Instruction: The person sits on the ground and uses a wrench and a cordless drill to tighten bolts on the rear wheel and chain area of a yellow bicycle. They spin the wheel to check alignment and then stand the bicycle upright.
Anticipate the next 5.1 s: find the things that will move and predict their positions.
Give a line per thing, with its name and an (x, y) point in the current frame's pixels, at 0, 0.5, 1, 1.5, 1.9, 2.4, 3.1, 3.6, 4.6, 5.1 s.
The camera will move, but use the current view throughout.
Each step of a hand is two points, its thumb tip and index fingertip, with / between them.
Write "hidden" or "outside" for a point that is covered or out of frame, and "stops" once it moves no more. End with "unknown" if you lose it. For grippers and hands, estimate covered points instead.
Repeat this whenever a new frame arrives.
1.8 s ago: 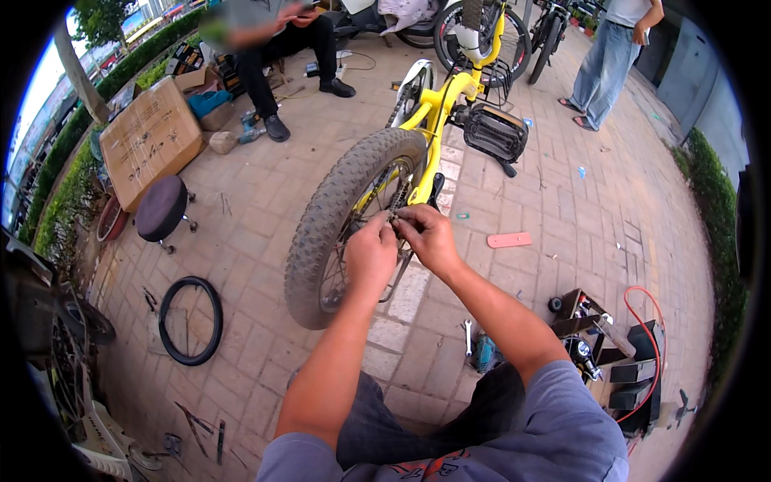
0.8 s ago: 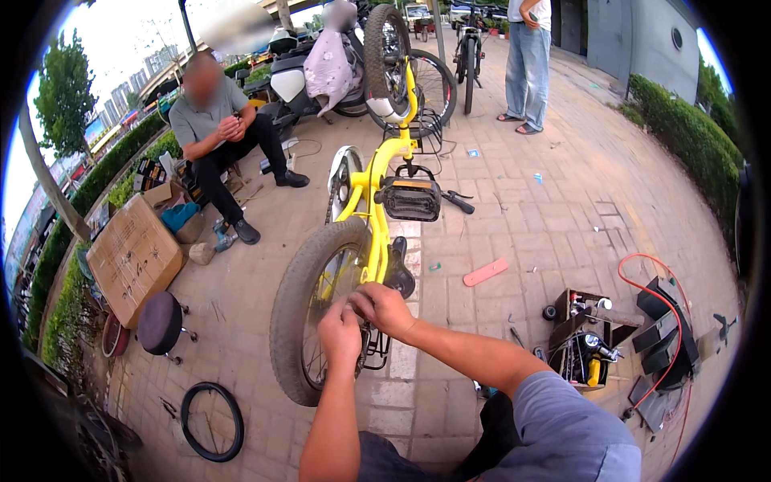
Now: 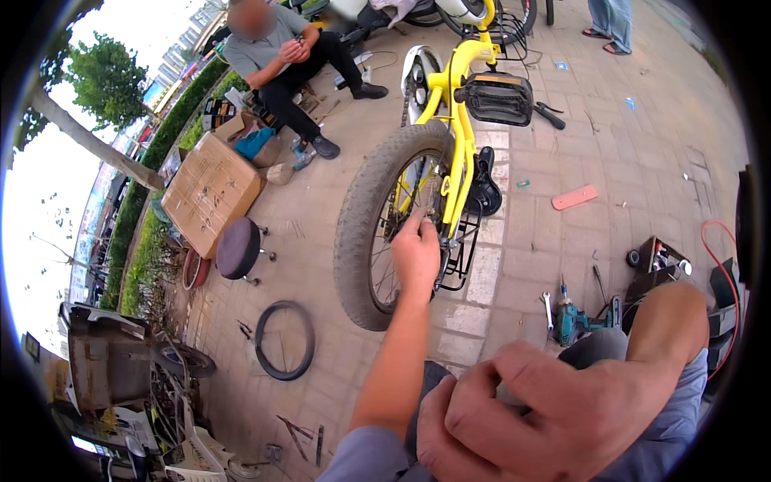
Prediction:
Y-shaped metal socket wrench: (602, 293) (602, 293) (602, 293) (625, 243) (572, 210) (522, 213) (510, 234) (512, 232) (484, 224) (451, 224)
left hand: (427, 221)/(422, 213) (399, 223)/(399, 210) (398, 222)/(395, 210) (417, 224)/(414, 211) (417, 230)/(417, 210) (422, 223)/(417, 211) (421, 227)/(419, 213) stops
right hand: (474, 422)/(468, 397) (621, 279)/(618, 275) (619, 308)/(617, 304) (628, 260)/(633, 255) (578, 218)/(549, 204) (513, 204)/(500, 207) (502, 243)/(486, 228) (495, 222)/(481, 222) (463, 227)/(468, 203) (436, 226)/(432, 212)

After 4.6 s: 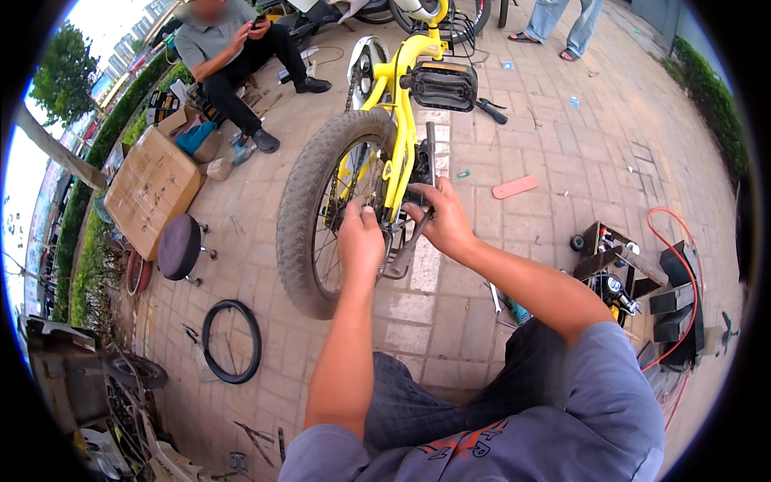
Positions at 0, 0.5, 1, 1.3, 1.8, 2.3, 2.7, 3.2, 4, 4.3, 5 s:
Y-shaped metal socket wrench: (429, 206) (395, 206) (403, 205) (408, 202) (400, 196) (421, 191) (394, 194) (393, 194) (390, 190) stops
left hand: (365, 209)/(361, 198) (364, 214)/(362, 202) (365, 213)/(363, 200) (365, 213)/(364, 201) (364, 214)/(361, 199) (373, 221)/(359, 203) (357, 212)/(354, 194) (356, 212)/(347, 188) (352, 199)/(342, 179) (350, 196)/(348, 177) (336, 206)/(350, 200)
right hand: (408, 208)/(413, 184) (380, 209)/(377, 194) (385, 212)/(379, 194) (388, 209)/(383, 187) (383, 202)/(388, 182) (399, 190)/(406, 163) (374, 209)/(386, 159) (372, 203)/(383, 160) (368, 204)/(382, 161) (366, 199)/(383, 156) (363, 196)/(383, 160)

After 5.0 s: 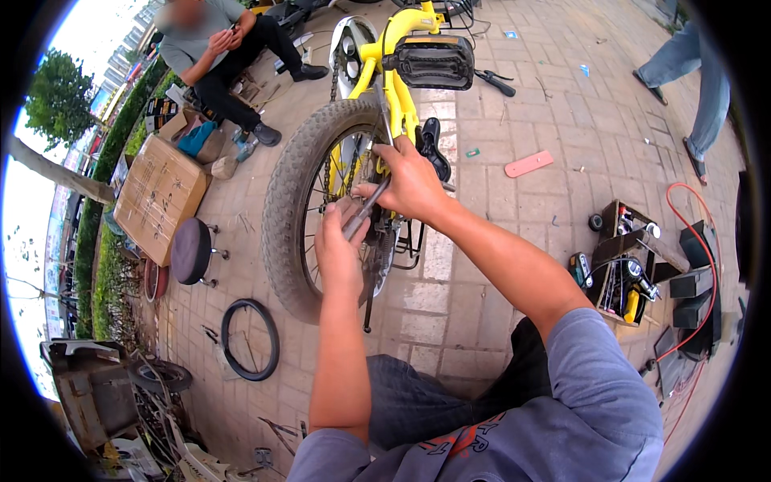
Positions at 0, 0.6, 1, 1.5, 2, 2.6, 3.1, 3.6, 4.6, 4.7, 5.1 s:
Y-shaped metal socket wrench: (388, 176) (384, 178) (384, 182) (379, 180) (379, 179) (395, 174) (464, 201) (454, 194) (457, 195) (456, 193) (468, 196)
left hand: (331, 207)/(348, 197) (343, 214)/(356, 197) (346, 214)/(354, 197) (350, 208)/(356, 196) (350, 200)/(361, 210) (367, 214)/(367, 192) (372, 210)/(368, 191) stops
right hand: (361, 192)/(380, 150) (359, 190)/(377, 152) (359, 192)/(377, 154) (356, 194)/(372, 156) (357, 196)/(373, 159) (367, 197)/(380, 156) (461, 211)/(435, 189) (447, 202)/(417, 191) (453, 203)/(424, 196) (453, 202)/(424, 196) (447, 196)/(437, 199)

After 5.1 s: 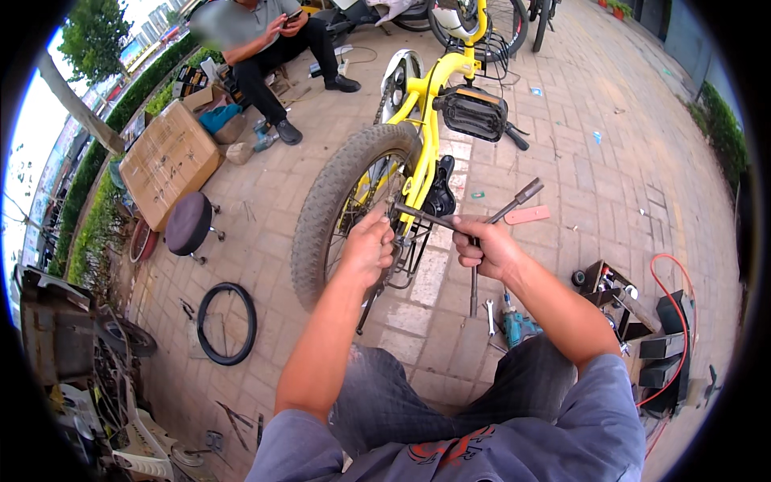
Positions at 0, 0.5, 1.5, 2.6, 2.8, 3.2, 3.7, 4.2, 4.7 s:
right hand: (456, 225)/(447, 226) (457, 236)/(438, 218) (443, 219)/(433, 220) (454, 232)/(436, 219) (452, 230)/(435, 217) (447, 211)/(439, 215) (454, 230)/(451, 223) (451, 234)/(441, 222) (440, 221)/(436, 216)

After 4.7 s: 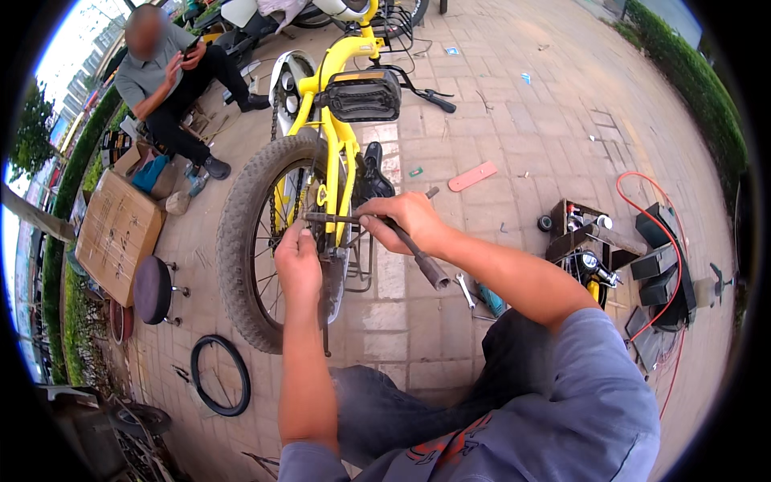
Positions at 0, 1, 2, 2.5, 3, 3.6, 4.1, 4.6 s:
Y-shaped metal socket wrench: (385, 221) (393, 235) (389, 224) (391, 225) (502, 258) (490, 320) stops
left hand: (304, 233)/(306, 225) (306, 231)/(306, 220) (305, 232)/(305, 223) (311, 236)/(302, 223) (309, 271)/(300, 262) (311, 246)/(317, 242) (313, 249)/(318, 236) (328, 245)/(308, 229)
right hand: (368, 221)/(362, 216) (378, 237)/(367, 227) (373, 225)/(365, 220) (374, 226)/(366, 218) (493, 275)/(503, 277) (431, 253)/(431, 244) (328, 240)/(340, 249) (335, 201)/(341, 199)

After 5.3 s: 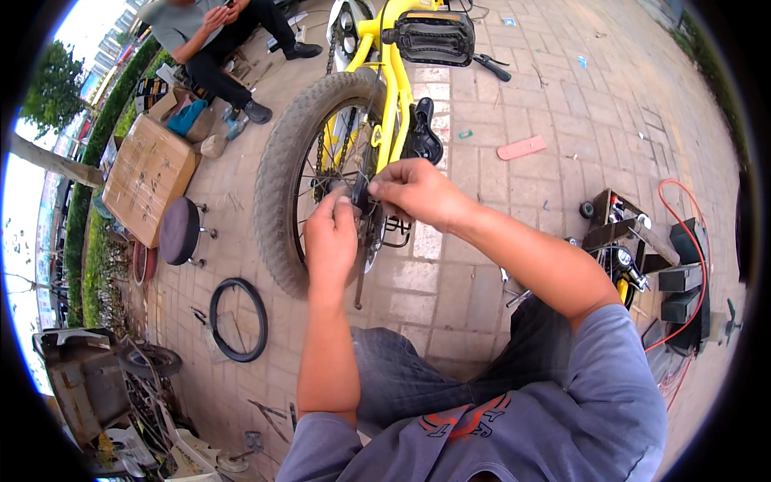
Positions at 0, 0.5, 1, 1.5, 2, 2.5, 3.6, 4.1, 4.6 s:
left hand: (346, 200)/(345, 193) (351, 199)/(350, 180) (355, 195)/(354, 174) (358, 210)/(350, 192) (268, 195)/(238, 183) (274, 281)/(250, 266) (310, 310)/(288, 302) (277, 274)/(252, 253) (292, 230)/(247, 214)
right hand: (372, 189)/(373, 195) (359, 165)/(373, 171) (332, 143)/(339, 149) (381, 171)/(376, 183) (422, 122)/(424, 133) (541, 17)/(537, 25) (618, 45)/(603, 42) (634, 40)/(616, 34) (631, 36)/(614, 32)

